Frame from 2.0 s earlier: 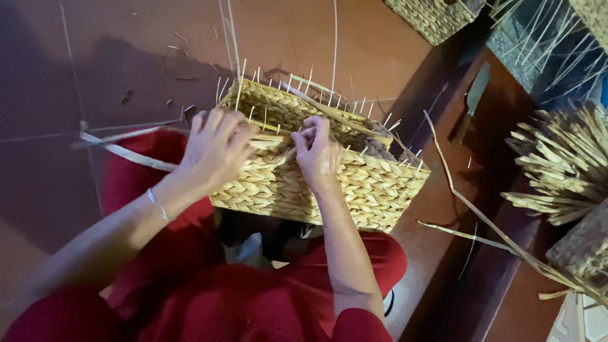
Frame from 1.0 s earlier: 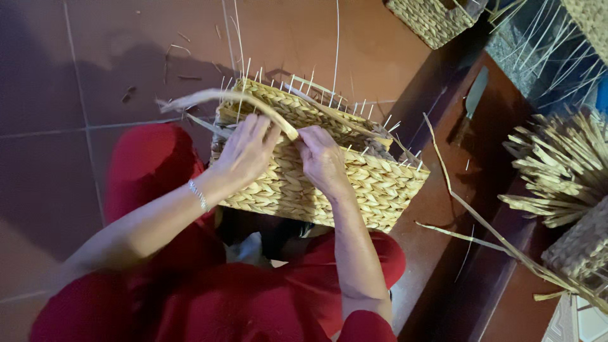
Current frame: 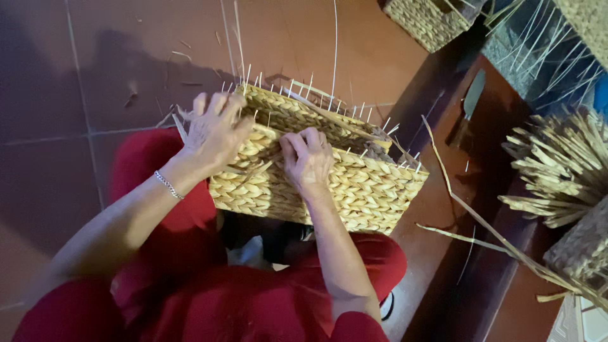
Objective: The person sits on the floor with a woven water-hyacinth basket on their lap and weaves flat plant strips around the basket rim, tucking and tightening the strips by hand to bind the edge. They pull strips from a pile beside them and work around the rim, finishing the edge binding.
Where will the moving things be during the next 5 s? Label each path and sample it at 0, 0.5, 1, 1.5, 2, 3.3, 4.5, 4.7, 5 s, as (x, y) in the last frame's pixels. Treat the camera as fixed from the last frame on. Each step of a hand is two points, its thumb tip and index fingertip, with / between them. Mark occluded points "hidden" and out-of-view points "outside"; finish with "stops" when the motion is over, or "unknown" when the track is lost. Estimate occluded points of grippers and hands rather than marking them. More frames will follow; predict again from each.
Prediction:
flat dried plant strip: (223, 119) (231, 139) (200, 120) (215, 124) (219, 128) (177, 87) (205, 123) (210, 125) (226, 123)
flat dried plant strip: (185, 133) (232, 167) (221, 162) (255, 148) (170, 85) (185, 132) (241, 149) (235, 148) (214, 136)
left hand: (246, 132)/(247, 121) (238, 140)/(235, 138) (207, 142)/(203, 105) (254, 152)/(249, 144) (262, 167)/(270, 152) (244, 130)/(252, 119) (229, 152)/(222, 135) (224, 154)/(217, 141) (216, 126)/(209, 117)
right hand: (283, 140)/(288, 139) (287, 133)/(292, 139) (287, 134)/(301, 121) (288, 149)/(280, 132) (284, 138)/(286, 130) (277, 136)/(279, 132) (278, 129)/(290, 115) (277, 129)/(272, 120) (274, 144)/(269, 130)

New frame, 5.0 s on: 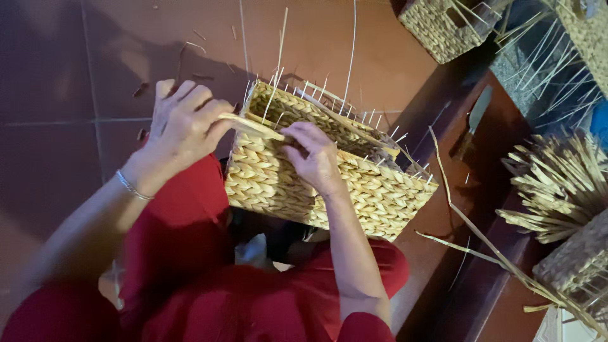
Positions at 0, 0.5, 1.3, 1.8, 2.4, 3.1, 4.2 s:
flat dried plant strip: (242, 122) (240, 113) (245, 111) (229, 141) (225, 132) (197, 115) (180, 115)
flat dried plant strip: (229, 133) (192, 107) (235, 143) (168, 111) (207, 109) hidden (249, 152)
left hand: (233, 124)/(227, 115) (275, 125)/(286, 107) (246, 118)/(248, 99) (231, 120)/(226, 113) (230, 134)/(224, 129) (281, 111)/(281, 93) (264, 126)/(257, 122)
right hand: (287, 145)/(284, 131) (294, 137)/(295, 127) (282, 131)/(283, 129) (283, 124)/(287, 126) (281, 134)/(278, 120) (283, 132)/(283, 123) (274, 127)/(276, 125)

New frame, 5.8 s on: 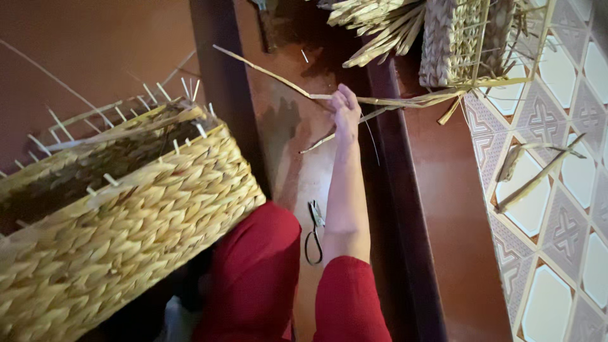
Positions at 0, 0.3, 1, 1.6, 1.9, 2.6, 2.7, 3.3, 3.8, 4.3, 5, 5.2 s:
woven water-hyacinth basket: hidden hidden (81, 213) (81, 213) (81, 213) (63, 205) (62, 202) (78, 198) (86, 198) (71, 200) (83, 193) (69, 199)
long flat plant strip with pale tip: (375, 46) (378, 47) (347, 62) outside outside outside outside outside outside outside outside outside
flat dried plant strip: hidden hidden hidden outside outside (29, 241) (28, 243) (31, 233) outside outside (5, 313) (27, 308)
right hand: (333, 84)/(339, 72) (343, 56)/(348, 50) (291, 116)/(284, 116) outside outside (20, 216)/(12, 214) (27, 221)/(14, 219) (5, 200)/outside outside (13, 233)/outside (25, 231)/outside (18, 238)/outside

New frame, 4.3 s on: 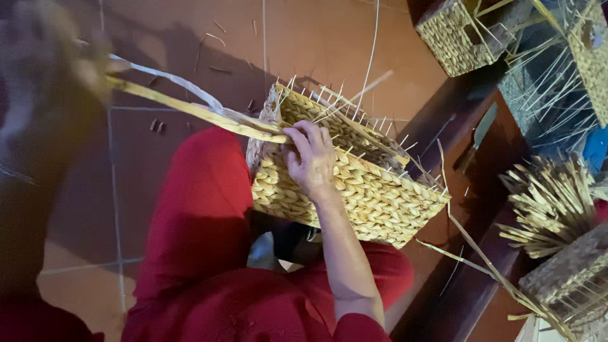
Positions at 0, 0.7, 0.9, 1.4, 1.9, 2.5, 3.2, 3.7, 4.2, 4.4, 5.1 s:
woven water-hyacinth basket: (342, 173) (345, 173) (344, 173) (346, 175) (348, 182) (346, 180) (341, 175) (344, 178) (344, 179) (344, 179) (352, 188)
long flat plant strip with pale tip: (182, 84) (180, 82) (177, 88) (175, 95) (201, 126) (209, 133) (207, 129) (204, 126) (219, 133) (216, 130) (247, 133)
flat dried plant strip: hidden (218, 112) (213, 126) hidden hidden hidden hidden hidden hidden hidden hidden
flat dried plant strip: (190, 108) (241, 178) (245, 185) (239, 189) (230, 187) (281, 119) (260, 68) (273, 74) (252, 35) (262, 75) hidden
left hand: (137, 69)/(105, 49) (279, 154)/(289, 133) (279, 159)/(293, 139) (281, 119)/(285, 120) (287, 137)/(286, 137) (289, 100)/(283, 95) unknown
right hand: (291, 149)/(287, 130) (290, 151)/(292, 134) (286, 151)/(293, 133) (284, 154)/(286, 130) (274, 159)/(281, 129) (285, 160)/(288, 147) (277, 149)/(293, 149) (277, 151)/(293, 146) (297, 150)/(305, 133) (322, 194)/(323, 191) (323, 223)/(309, 212)

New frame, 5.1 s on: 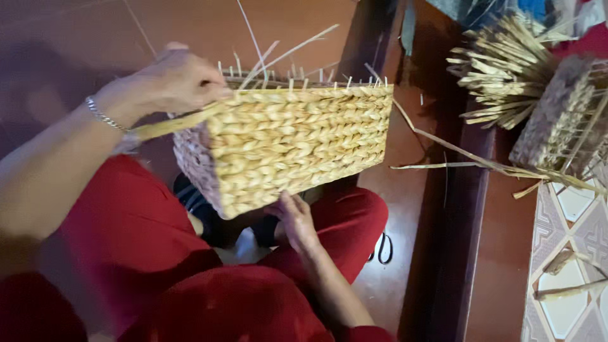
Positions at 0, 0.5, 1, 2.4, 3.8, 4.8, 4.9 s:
woven water-hyacinth basket: (285, 143) (271, 164) (278, 174) (281, 163) (261, 156) (269, 163) (268, 163)
long flat plant strip with pale tip: (138, 136) (292, 216) (306, 266) (307, 254) (297, 233) (297, 233) (292, 219)
flat dried plant strip: hidden hidden (343, 189) (353, 172) (342, 169) (261, 201) (263, 190)
left hand: (236, 94)/(231, 96) (354, 163)/(336, 160) (326, 182)/(341, 177) (320, 194)/(323, 184) (339, 173)/(329, 179) (285, 236)/(283, 222) (281, 231)/(282, 217)
right hand: (284, 190)/(271, 188) (326, 219)/(310, 206) (325, 237)/(309, 225) (337, 231)/(352, 219) (325, 213)/(334, 199) (345, 213)/(349, 185) (341, 207)/(347, 185)

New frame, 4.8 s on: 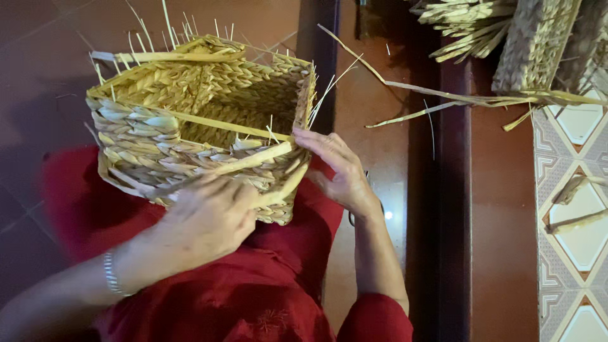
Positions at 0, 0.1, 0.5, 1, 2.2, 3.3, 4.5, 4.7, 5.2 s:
long flat plant strip with pale tip: (257, 201) (246, 187) (157, 117) (190, 125) (186, 144) (130, 157) (135, 181) (124, 172) (121, 169)
flat dried plant strip: (209, 174) (208, 162) (168, 197) (213, 116) (245, 233) (220, 142) (199, 83) (174, 88) (241, 169)
left hand: (246, 207)/(241, 193) (237, 201)/(235, 186) (294, 237)/(312, 214) (268, 152)/(275, 134) (256, 164)/(257, 153) (209, 160)/(212, 146) (289, 176)/(297, 167) (261, 127)/(267, 106) (232, 171)/(228, 172)
right hand: (308, 172)/(298, 139) (303, 167)/(297, 139) (302, 149)/(300, 139) (314, 160)/(302, 141) (304, 145)/(307, 144) (298, 158)/(295, 139) (310, 147)/(309, 140) (304, 158)/(306, 151) (308, 148)/(313, 149)

